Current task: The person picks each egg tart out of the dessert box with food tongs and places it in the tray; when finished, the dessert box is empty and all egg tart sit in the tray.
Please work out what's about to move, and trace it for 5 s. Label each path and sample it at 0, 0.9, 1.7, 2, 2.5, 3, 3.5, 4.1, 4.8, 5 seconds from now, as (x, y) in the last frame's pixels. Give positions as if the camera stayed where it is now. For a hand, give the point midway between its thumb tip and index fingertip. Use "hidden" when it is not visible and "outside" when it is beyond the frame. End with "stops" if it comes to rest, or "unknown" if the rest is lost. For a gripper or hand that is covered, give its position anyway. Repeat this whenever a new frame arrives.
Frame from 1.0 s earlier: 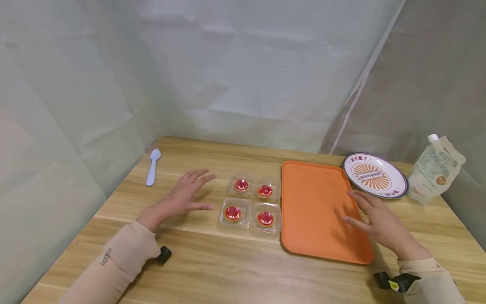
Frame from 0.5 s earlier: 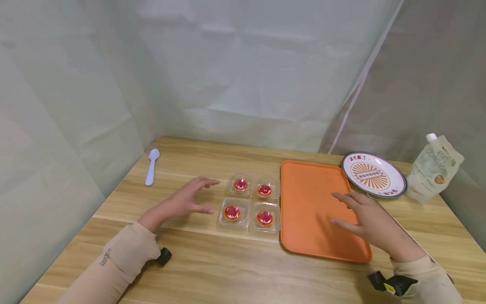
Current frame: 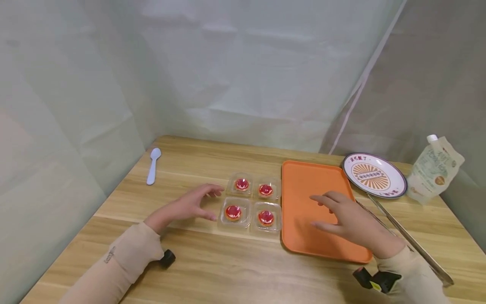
clear plastic dessert box lid: (235, 211) (235, 211) (235, 211) (235, 211) (234, 210) (233, 208) (234, 206) (239, 212) (231, 230) (229, 236)
left hand: (212, 204) (217, 213) (218, 214) (218, 214) (218, 214) (219, 211) (220, 207) (231, 214) (220, 232) (216, 238)
right hand: (304, 212) (254, 210) (224, 211) (221, 211) (220, 212) (220, 206) (222, 205) (233, 208) (233, 231) (230, 240)

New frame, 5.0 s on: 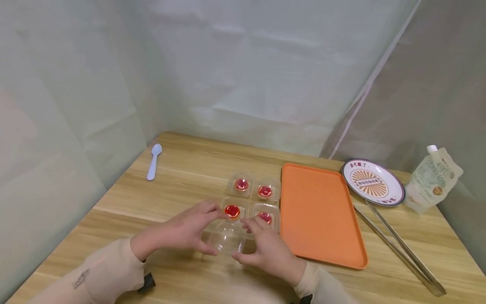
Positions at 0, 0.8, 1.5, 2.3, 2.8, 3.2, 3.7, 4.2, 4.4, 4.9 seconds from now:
clear plastic dessert box lid: (227, 236) (221, 243) stops
left hand: (214, 237) (207, 244) (218, 229) (245, 214) (247, 218) (247, 219) (246, 220) (246, 218) (247, 218) (248, 214)
right hand: (227, 239) (222, 245) (234, 235) (257, 217) (248, 221) (248, 221) (249, 219) (252, 212) (254, 210) (262, 207)

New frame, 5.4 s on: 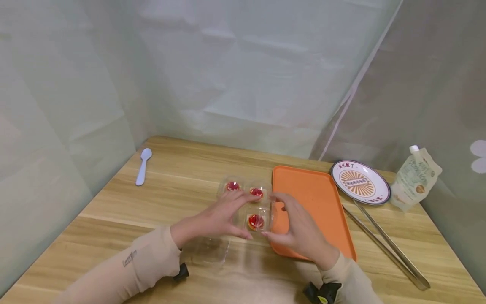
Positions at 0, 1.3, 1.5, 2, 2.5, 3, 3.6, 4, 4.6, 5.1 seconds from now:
clear plastic dessert box lid: (258, 218) (254, 248) (252, 252) (252, 255) stops
left hand: (248, 219) (241, 247) (240, 251) (240, 255) (240, 257) (237, 250) (234, 215) (226, 191) (216, 177) (215, 184)
right hand: (258, 215) (256, 247) (255, 252) (253, 259) (254, 257) (257, 247) (252, 217) (248, 195) (233, 180) (222, 182)

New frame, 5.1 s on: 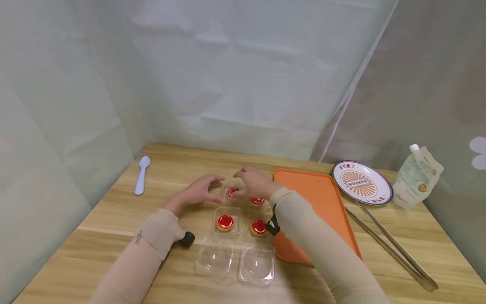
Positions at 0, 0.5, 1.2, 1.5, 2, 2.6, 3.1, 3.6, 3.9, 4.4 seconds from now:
clear plastic dessert box lid: (233, 192) (233, 192) (232, 191) (232, 190) (233, 185) (241, 172) (247, 165) (249, 166) (248, 167) (245, 171)
right hand: (224, 187) (219, 192) (219, 192) (219, 192) (220, 185) (227, 176) (232, 165) stops

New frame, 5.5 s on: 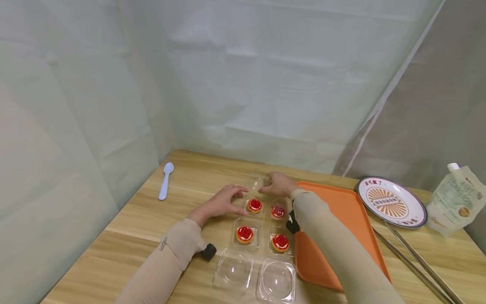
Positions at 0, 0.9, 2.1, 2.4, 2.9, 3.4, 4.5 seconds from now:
clear plastic dessert box lid: (278, 211) (278, 211) (278, 211) (278, 211) (278, 211) (278, 208) (285, 195)
left hand: (240, 203) (242, 195) (262, 207) stops
right hand: (254, 183) (260, 174) (271, 203) (267, 209) (267, 208) (267, 208) (278, 194)

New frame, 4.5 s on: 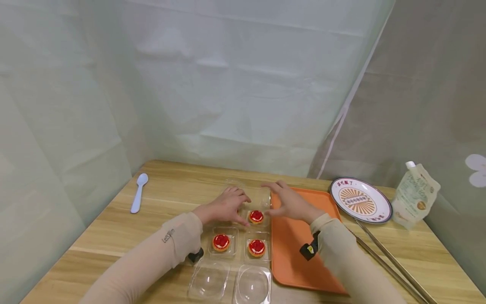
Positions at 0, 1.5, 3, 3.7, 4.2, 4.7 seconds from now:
clear plastic dessert box lid: (260, 199) (264, 190) (259, 193) stops
right hand: (254, 199) (256, 185) (255, 193) (259, 185) (269, 186) (281, 200)

